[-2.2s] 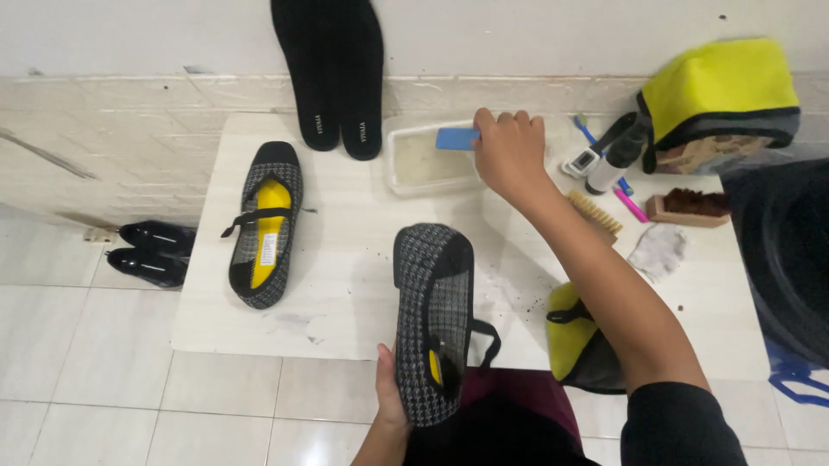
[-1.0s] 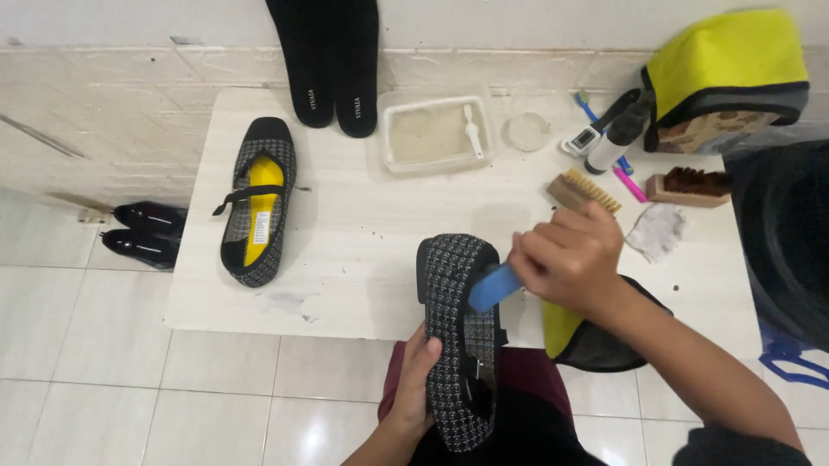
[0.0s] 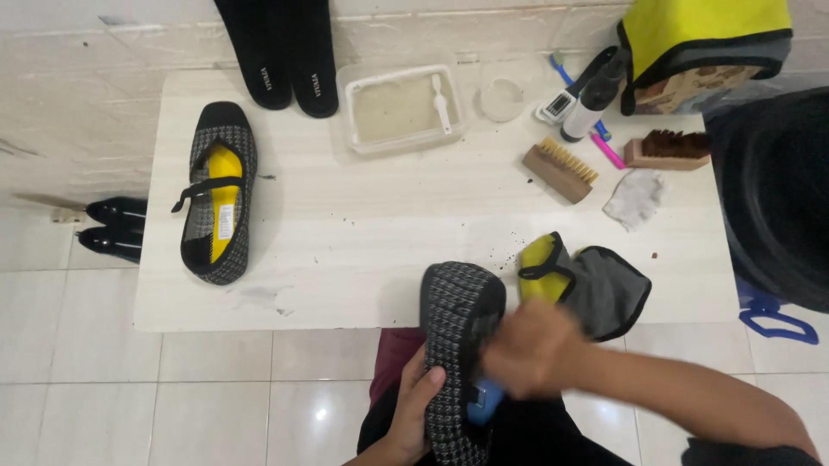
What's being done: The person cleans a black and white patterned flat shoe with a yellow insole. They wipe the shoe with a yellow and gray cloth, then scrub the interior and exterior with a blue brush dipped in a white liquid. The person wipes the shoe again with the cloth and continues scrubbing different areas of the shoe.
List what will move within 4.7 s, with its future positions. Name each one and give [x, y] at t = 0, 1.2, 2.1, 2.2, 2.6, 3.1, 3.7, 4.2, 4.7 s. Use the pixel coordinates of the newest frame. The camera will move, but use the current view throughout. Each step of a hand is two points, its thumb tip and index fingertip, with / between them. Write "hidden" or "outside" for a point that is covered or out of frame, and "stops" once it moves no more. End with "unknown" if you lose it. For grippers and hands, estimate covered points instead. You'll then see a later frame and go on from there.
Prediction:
black and white patterned flat shoe: [460, 362] [483, 226] [479, 235] [476, 240] [486, 235] [460, 246] [469, 245] [468, 243] [470, 254]
blue scrub brush with red handle: [487, 395] [555, 165] [525, 181] [521, 215] [557, 150] [523, 212] [529, 146] [502, 170] [510, 192]
left hand: [440, 366]/[453, 341] [471, 222]/[480, 197] [464, 235]/[466, 207] [459, 237]/[465, 216] [464, 238]/[473, 212] [400, 196]/[458, 200] [426, 178]/[475, 186] [418, 181]/[438, 161] [426, 194]/[459, 186]
right hand: [490, 340]/[506, 349] [579, 129]/[577, 163] [568, 133]/[572, 161] [538, 160]/[559, 182] [596, 111]/[588, 150] [547, 158]/[579, 194] [570, 117]/[587, 150] [487, 176]/[538, 157] [519, 195]/[538, 163]

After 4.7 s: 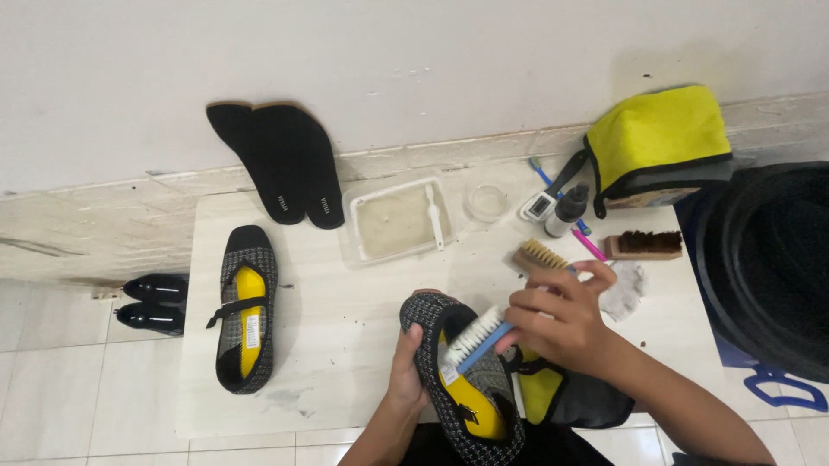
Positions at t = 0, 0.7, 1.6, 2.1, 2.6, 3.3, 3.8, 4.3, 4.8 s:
blue scrub brush with red handle: [484, 342] [460, 368] [481, 292] [471, 322] [474, 323] [501, 333] [487, 335] [490, 331] [491, 329]
left hand: [419, 326]/[448, 308] [440, 324]/[439, 297] [429, 330]/[427, 303] [410, 318]/[416, 297] [407, 324]/[408, 305] [395, 314]/[417, 304] [393, 313]/[419, 305] stops
right hand: [491, 346]/[506, 314] [467, 290]/[484, 311] [488, 245]/[497, 268] [472, 328]/[482, 297] [468, 338]/[499, 323] [523, 339]/[530, 340] [510, 341]/[521, 345] [511, 337]/[522, 334] [516, 333]/[525, 327]

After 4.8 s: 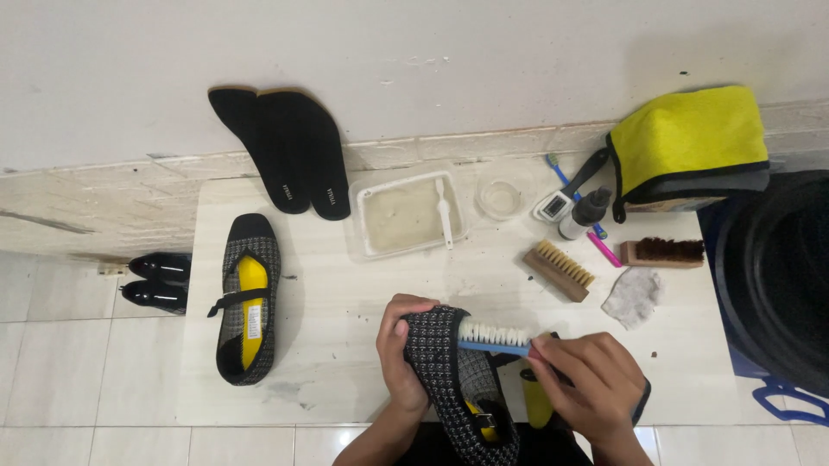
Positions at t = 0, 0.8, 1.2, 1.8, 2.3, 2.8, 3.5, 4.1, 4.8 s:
black and white patterned flat shoe: [460, 386] [461, 384] [460, 388] [453, 389] [457, 390] [449, 389] [451, 377] [440, 366] [443, 369]
blue scrub brush with red handle: [503, 342] [492, 331] [479, 333] [483, 349] [482, 335] [493, 336] [495, 284] [504, 313] [504, 313]
yellow and gray cloth: [551, 395] [551, 395] [551, 395] [551, 395] [551, 395] [551, 395] [551, 395] [549, 386] [547, 358]
left hand: [403, 320]/[435, 310] [409, 314]/[437, 310] [412, 315]/[434, 313] [403, 316]/[428, 316] [404, 313]/[428, 313] [386, 314]/[415, 315] [413, 344]/[435, 296] [379, 301]/[418, 277] [382, 289]/[423, 272]
right hand: [529, 347]/[539, 342] [503, 344]/[514, 340] [493, 345]/[500, 336] [504, 360]/[504, 348] [501, 349]/[512, 350] [516, 348]/[521, 346] [527, 306]/[528, 301] [560, 399]/[578, 351] [539, 356]/[543, 344]

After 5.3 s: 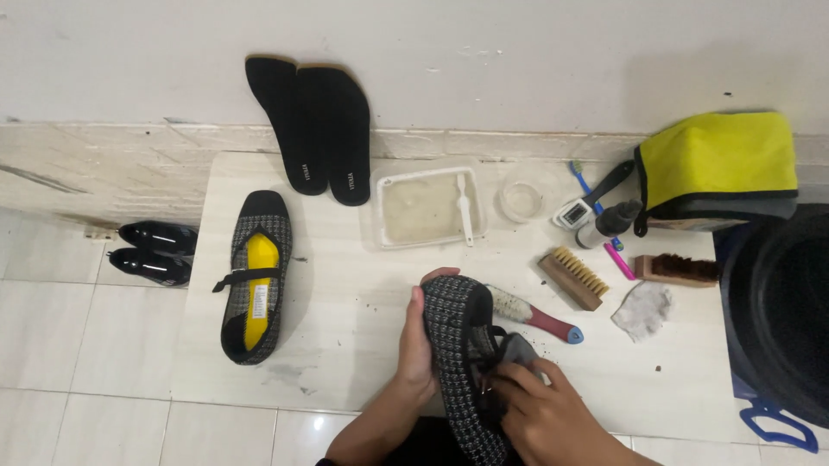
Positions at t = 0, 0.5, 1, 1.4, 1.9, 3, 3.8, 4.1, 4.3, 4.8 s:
black and white patterned flat shoe: [466, 368] [477, 375] [481, 377] [484, 382] [471, 377] [476, 362] [464, 353] [462, 363] [460, 370] [457, 349]
yellow and gray cloth: [510, 369] [537, 344] [529, 342] [547, 398] [535, 386] [538, 365] [527, 403] [585, 390] [618, 383] [560, 334]
left hand: [417, 286]/[456, 275] [423, 291]/[463, 282] [435, 303]/[465, 292] [432, 311]/[463, 298] [423, 300]/[461, 288] [441, 345]/[457, 304] [395, 268]/[452, 279] [426, 270]/[460, 261] [443, 281]/[467, 269] [389, 279]/[441, 274]
right hand: [496, 410]/[501, 407] [528, 355]/[540, 358] [496, 324]/[501, 319] [496, 341]/[495, 325] [513, 392]/[496, 370] [530, 389]/[476, 326] [582, 416]/[543, 388] unknown

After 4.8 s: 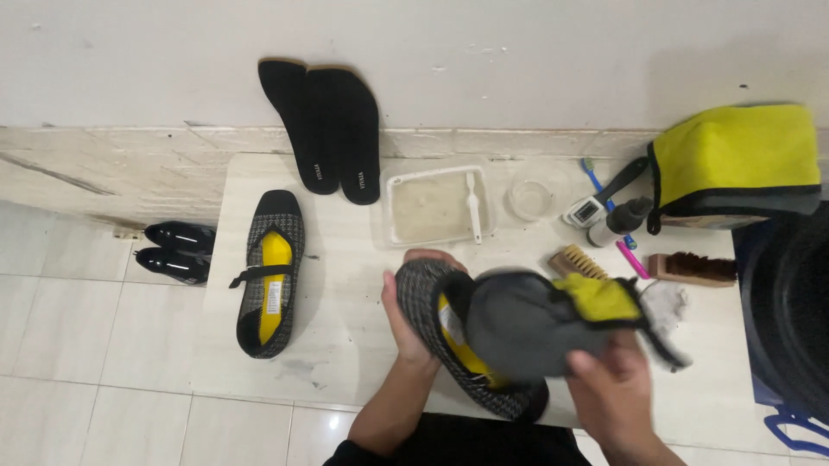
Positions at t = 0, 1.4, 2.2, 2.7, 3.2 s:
black and white patterned flat shoe: [456, 339] [516, 344] [508, 367] [504, 346] [498, 349]
yellow and gray cloth: [554, 322] [545, 387] [563, 290] [565, 332] [576, 324]
left hand: [390, 270]/[442, 266] [454, 461]/[505, 320] [465, 413]/[489, 311] [468, 351]/[474, 271] [451, 288]/[487, 274]
right hand: [580, 360]/[584, 301] [537, 376]/[615, 334] [561, 280]/[546, 251] [568, 321]/[546, 301] [598, 310]/[571, 280]

